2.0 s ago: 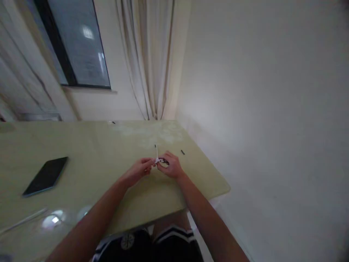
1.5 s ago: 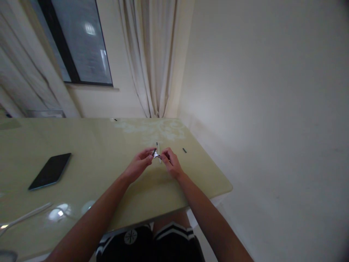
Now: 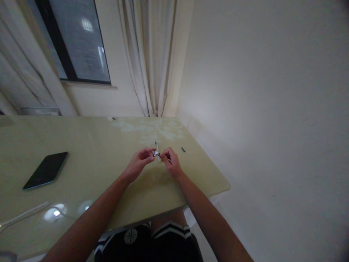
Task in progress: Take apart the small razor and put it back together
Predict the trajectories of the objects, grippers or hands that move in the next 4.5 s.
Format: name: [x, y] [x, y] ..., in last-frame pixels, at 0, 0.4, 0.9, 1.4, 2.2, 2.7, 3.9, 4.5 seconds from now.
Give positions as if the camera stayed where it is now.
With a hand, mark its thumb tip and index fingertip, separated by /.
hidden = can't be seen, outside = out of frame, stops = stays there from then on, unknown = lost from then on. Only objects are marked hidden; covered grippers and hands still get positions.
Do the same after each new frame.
black and silver razor handle: [161, 156] [161, 155] [166, 147] [188, 148] [185, 147] hidden [185, 152] [185, 152]
white toothbrush with dark bristles: [158, 150] [158, 150] [158, 150] [157, 151] [158, 147] [181, 142] [159, 148] [160, 147]
small razor blade cartridge: [154, 154] [154, 153] [161, 145] [184, 144] [183, 145] hidden [182, 145] [182, 145]
small razor blade cartridge: [183, 149] [183, 149] [183, 149] [183, 149] [183, 149] [169, 151] [151, 154] [153, 156]
left hand: [155, 158]/[155, 150] [155, 158]/[155, 150] [153, 154]/[152, 146] [158, 157]/[155, 162] [157, 155]/[155, 161] [171, 153]/[169, 152] [153, 156]/[150, 151] [153, 157]/[152, 157]
right hand: [161, 155]/[163, 158] [161, 154]/[162, 157] [166, 149]/[168, 151] [189, 148]/[188, 149] [181, 146]/[182, 149] [182, 141]/[176, 149] [153, 153]/[153, 156] [155, 152]/[157, 155]

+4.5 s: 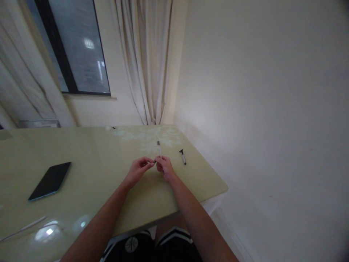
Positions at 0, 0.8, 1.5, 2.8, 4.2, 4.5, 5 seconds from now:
white toothbrush with dark bristles: [160, 153] [154, 157] [151, 159] stops
small razor blade cartridge: [154, 162] [144, 153] [142, 155] stops
left hand: [154, 163]/[153, 163] [146, 157]/[145, 150] stops
right hand: [155, 159]/[157, 161] [154, 155]/[151, 166] stops

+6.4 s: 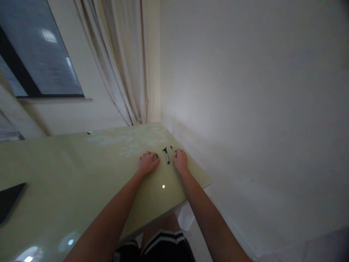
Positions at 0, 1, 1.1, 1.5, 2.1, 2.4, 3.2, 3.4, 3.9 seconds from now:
black and silver razor handle: [167, 156] [167, 155] [167, 156] [166, 155] [159, 155] [130, 159] [114, 164] stops
white toothbrush with dark bristles: [174, 153] [172, 150] [172, 150] [172, 150] [172, 150] [172, 150] [163, 151] [143, 153] [132, 160]
small razor blade cartridge: [165, 149] [165, 149] [164, 149] [164, 150] [157, 148] [128, 153] [113, 157] stops
small razor blade cartridge: [157, 156] [158, 157] [158, 157] [158, 158] [118, 166] [116, 167] hidden hidden hidden
left hand: [158, 159]/[157, 155] [159, 159]/[158, 156] [159, 159]/[158, 156] [159, 160]/[158, 155] [120, 168]/[120, 165] [116, 169]/[116, 166] [127, 168]/[131, 163] [130, 170]/[134, 168] [114, 167]/[118, 163]
right hand: [177, 156]/[175, 152] [167, 155]/[170, 157] [166, 157]/[170, 158] [166, 157]/[170, 157] [163, 157]/[165, 157] [138, 160]/[141, 160] [169, 154]/[165, 151] [149, 154]/[147, 154] [135, 167]/[134, 163]

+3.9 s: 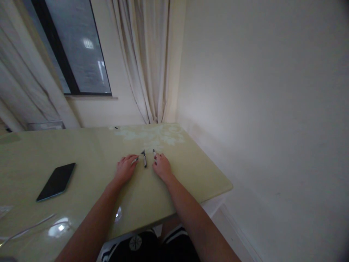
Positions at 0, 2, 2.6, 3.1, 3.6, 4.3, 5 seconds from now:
black and silver razor handle: [145, 159] [152, 163] [157, 159] [158, 156] [158, 157] [184, 150] [160, 157]
small razor blade cartridge: [143, 151] [145, 154] [141, 153] [146, 158] [147, 159] [178, 156] [178, 156]
small razor blade cartridge: hidden hidden hidden hidden hidden [134, 160] [144, 158]
left hand: [138, 161]/[140, 157] [143, 157]/[147, 154] [141, 156]/[142, 152] [150, 161]/[146, 155] [149, 162]/[147, 156] [135, 161]/[135, 159] [146, 160]/[143, 156]
right hand: [156, 163]/[154, 159] [148, 155]/[146, 166] [156, 150]/[153, 159] [149, 157]/[151, 160] [150, 158]/[151, 160] [181, 152]/[181, 153] [156, 156]/[154, 159]

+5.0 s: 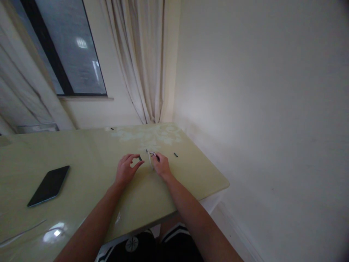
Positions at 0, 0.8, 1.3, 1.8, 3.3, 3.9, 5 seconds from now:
black and silver razor handle: [156, 156] [153, 162] [154, 159] [154, 160] [151, 161] [150, 162] [151, 157]
left hand: [142, 160]/[140, 156] [147, 161]/[146, 154] [147, 161]/[147, 156] [144, 158]/[148, 165] [143, 162]/[145, 154] stops
right hand: [152, 156]/[151, 159] [148, 158]/[146, 161] [147, 159]/[147, 161] [146, 162]/[148, 161] [148, 161]/[146, 161] [147, 162]/[143, 160] [148, 159]/[147, 158]

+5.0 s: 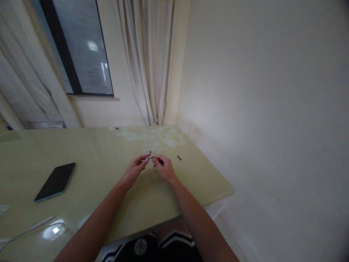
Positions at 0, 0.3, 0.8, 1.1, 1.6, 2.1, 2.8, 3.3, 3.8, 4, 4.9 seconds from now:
black and silver razor handle: [156, 159] [174, 148] [187, 155] [190, 159] stops
white toothbrush with dark bristles: [152, 155] [152, 155] [159, 159] [191, 149] [206, 146] [164, 152] [166, 158] [166, 158] [165, 159] [163, 157] [159, 161]
small razor blade cartridge: [179, 157] [179, 157] [179, 157] [176, 160] [172, 163] [151, 159] [156, 161] [158, 164] [154, 159] [151, 157] [149, 157]
small razor blade cartridge: [148, 157] [170, 142] [185, 151] stops
left hand: [151, 160]/[151, 156] [148, 159]/[148, 156] [157, 166]/[152, 170] [179, 161]/[179, 165] [174, 166]/[171, 164] [154, 161]/[151, 154] [157, 162]/[155, 158] [159, 166]/[158, 159] [156, 162]/[156, 155] [153, 159]/[154, 153] [150, 159]/[152, 155]
right hand: [152, 160]/[151, 160] [173, 148]/[172, 146] [188, 152]/[190, 152] [180, 151]/[178, 157] [198, 148]/[193, 146] [158, 152]/[156, 154] [158, 160]/[160, 163] [158, 159]/[160, 163] [162, 153]/[157, 161] [161, 154]/[155, 159] [156, 159]/[152, 164]

